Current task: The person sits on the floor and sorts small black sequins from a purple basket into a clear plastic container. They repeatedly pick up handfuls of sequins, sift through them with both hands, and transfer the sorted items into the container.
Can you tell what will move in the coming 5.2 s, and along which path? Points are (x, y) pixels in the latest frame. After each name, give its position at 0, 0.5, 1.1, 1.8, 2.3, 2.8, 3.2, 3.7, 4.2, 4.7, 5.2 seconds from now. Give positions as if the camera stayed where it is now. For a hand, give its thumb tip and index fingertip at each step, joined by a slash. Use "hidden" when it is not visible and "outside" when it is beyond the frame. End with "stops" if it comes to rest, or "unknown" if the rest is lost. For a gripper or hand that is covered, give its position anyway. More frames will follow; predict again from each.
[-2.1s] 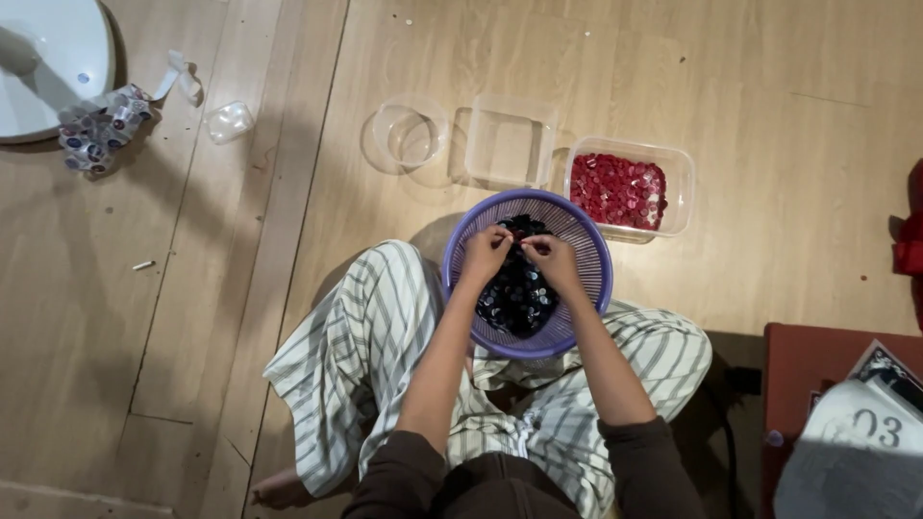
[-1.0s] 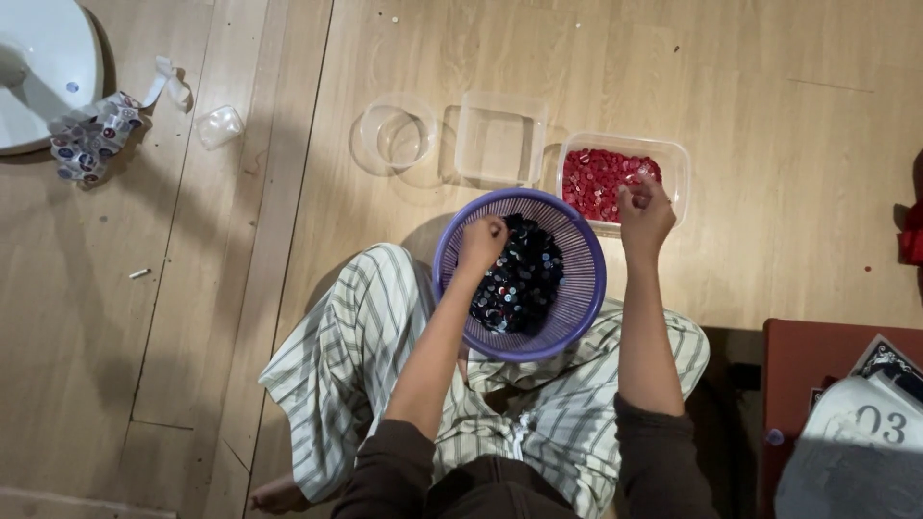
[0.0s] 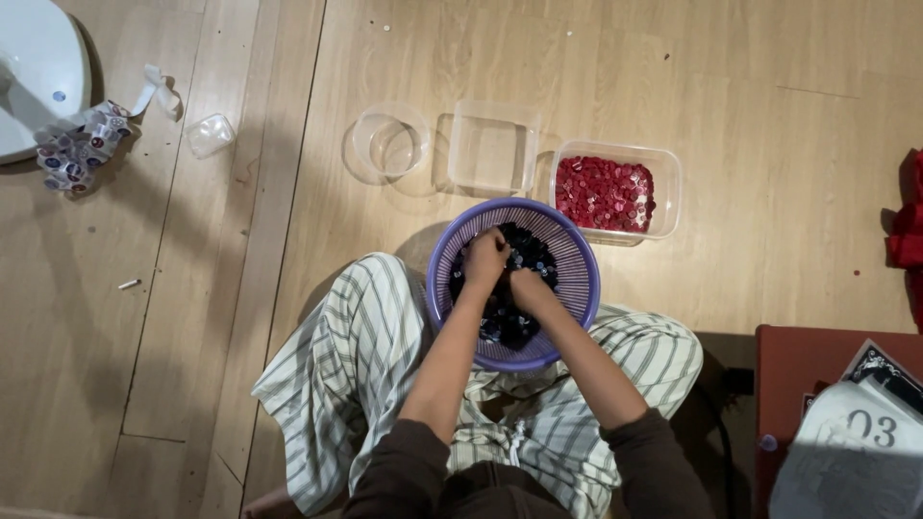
pile of black sequins: (506, 288) (505, 285) (505, 279) (505, 276) (503, 279) (499, 282) (504, 287) (504, 287) (499, 276) stops
left hand: (508, 245)/(504, 244) (504, 253)/(505, 243) (495, 247)/(494, 239) (502, 250)/(497, 242) (495, 244)/(493, 238) (493, 243)/(498, 236) (540, 235)/(541, 230) (534, 208)/(537, 197) (467, 284)/(467, 281) (484, 328)/(477, 303) (489, 237)/(485, 226)
right hand: (516, 285)/(515, 285) (522, 262)/(519, 247) (529, 274)/(524, 263) (505, 289)/(498, 283) (522, 261)/(519, 252) (527, 255)/(521, 244) (521, 262)/(525, 251) (584, 219)/(583, 212) (501, 298)/(502, 296) (484, 334)/(485, 311) (510, 260)/(519, 241)

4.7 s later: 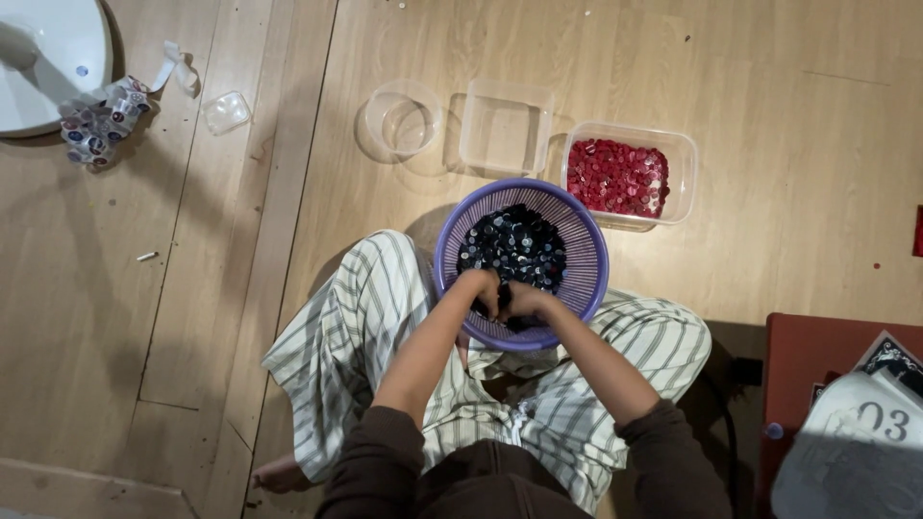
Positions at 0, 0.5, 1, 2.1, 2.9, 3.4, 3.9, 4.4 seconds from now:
left hand: (495, 318)/(488, 292) (503, 225)/(499, 215) (487, 241)/(488, 235) (490, 236)/(487, 234) (565, 195)/(566, 187) (485, 236)/(486, 239) (492, 241)/(495, 239) (561, 212)/(560, 203)
right hand: (495, 323)/(496, 301) (524, 249)/(533, 230) (545, 255)/(542, 240) (517, 241)/(519, 236) (615, 203)/(621, 198) (542, 268)/(541, 259) stops

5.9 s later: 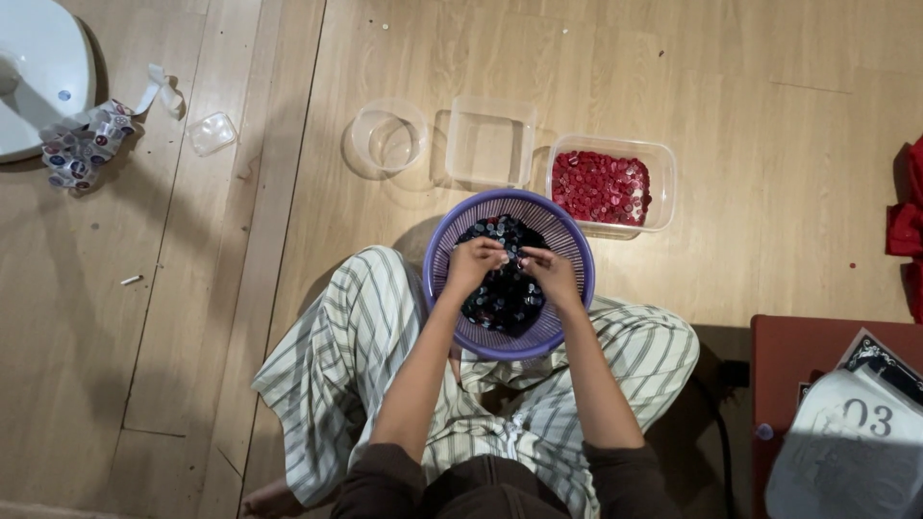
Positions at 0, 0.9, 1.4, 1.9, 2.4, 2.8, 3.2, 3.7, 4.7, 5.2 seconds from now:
left hand: (504, 259)/(504, 246) (520, 261)/(522, 252) (509, 261)/(506, 255) (497, 277)/(495, 266) (496, 268)/(487, 242) (490, 326)/(481, 270) (490, 326)/(477, 276) (497, 230)/(471, 231) (502, 236)/(505, 225) (500, 240)/(502, 235)
right hand: (521, 261)/(523, 246) (519, 265)/(523, 243) (517, 267)/(522, 246) (572, 214)/(578, 203) (552, 225)/(551, 215) (499, 315)/(509, 282) (487, 326)/(499, 280) (508, 244)/(517, 240) (517, 238)/(515, 222) (517, 234)/(518, 226)

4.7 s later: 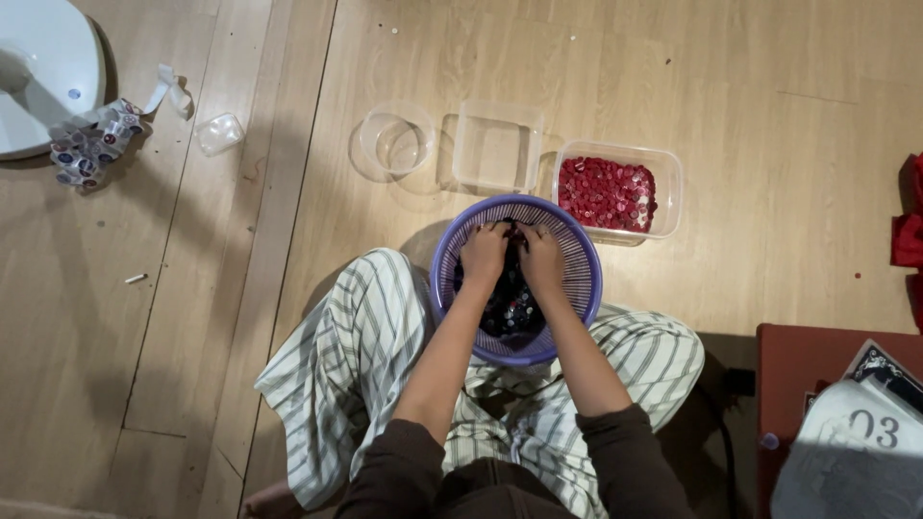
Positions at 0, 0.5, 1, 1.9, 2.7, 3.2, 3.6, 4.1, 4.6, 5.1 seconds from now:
left hand: (505, 239)/(509, 228) (503, 243)/(505, 238) (513, 260)/(511, 254) (525, 263)/(519, 255) (514, 245)/(515, 241) (544, 215)/(543, 214) (495, 263)/(496, 254) (494, 261)/(495, 255) (495, 258)/(497, 252) (493, 251)/(495, 245)
right hand: (520, 241)/(519, 226) (521, 237)/(522, 230) (524, 253)/(523, 248) (531, 254)/(532, 244) (531, 262)/(529, 256) (574, 241)/(574, 233) (544, 239)/(548, 236) (526, 261)/(523, 252) (599, 213)/(602, 201) (505, 271)/(504, 263)

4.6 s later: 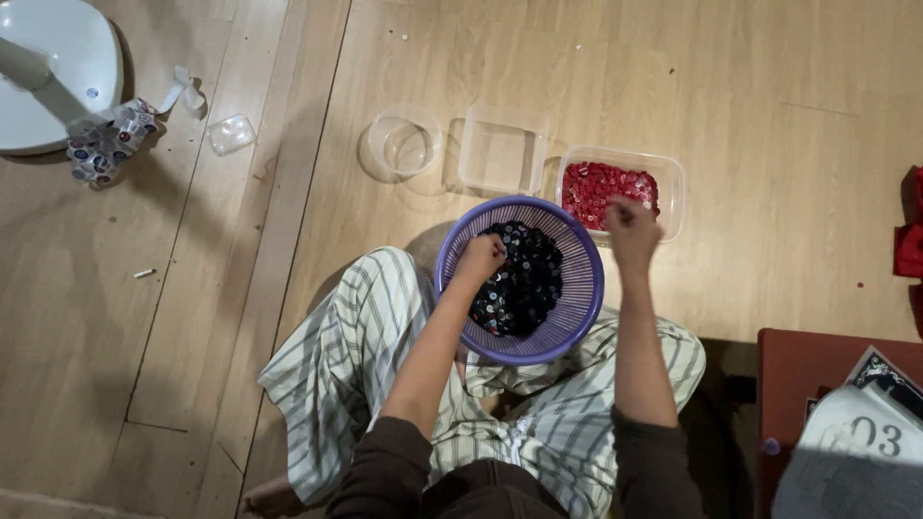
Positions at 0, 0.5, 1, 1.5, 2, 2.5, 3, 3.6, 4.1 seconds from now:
left hand: (501, 256)/(503, 251) (499, 249)/(501, 244) (544, 222)/(538, 216) (545, 206)/(540, 203) (492, 255)/(487, 254) (497, 246)/(496, 242) (515, 249)/(517, 241) (501, 269)/(501, 269) (492, 245)/(485, 248)
right hand: (605, 212)/(607, 200) (511, 269)/(510, 261) (512, 267)/(519, 262) (538, 248)/(542, 243) (543, 251)/(546, 247) (611, 205)/(617, 197) (514, 253)/(517, 242) (587, 215)/(593, 208) (530, 246)/(528, 237)

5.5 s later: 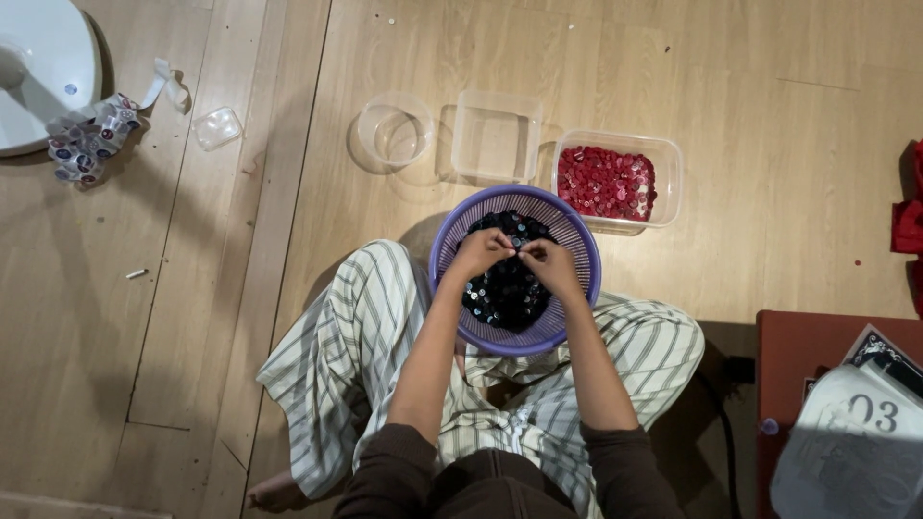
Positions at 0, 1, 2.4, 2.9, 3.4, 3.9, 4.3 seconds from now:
left hand: (511, 252)/(512, 245) (505, 237)/(510, 232) (513, 246)/(513, 240) (535, 230)/(535, 228) (520, 217)/(518, 219) (476, 266)/(483, 247) (481, 246)/(488, 232)
right hand: (518, 256)/(520, 247) (530, 229)/(529, 219) (549, 241)/(548, 230) (596, 211)/(610, 189) (546, 240)/(545, 228) (526, 253)/(520, 252) (527, 248)/(521, 244)

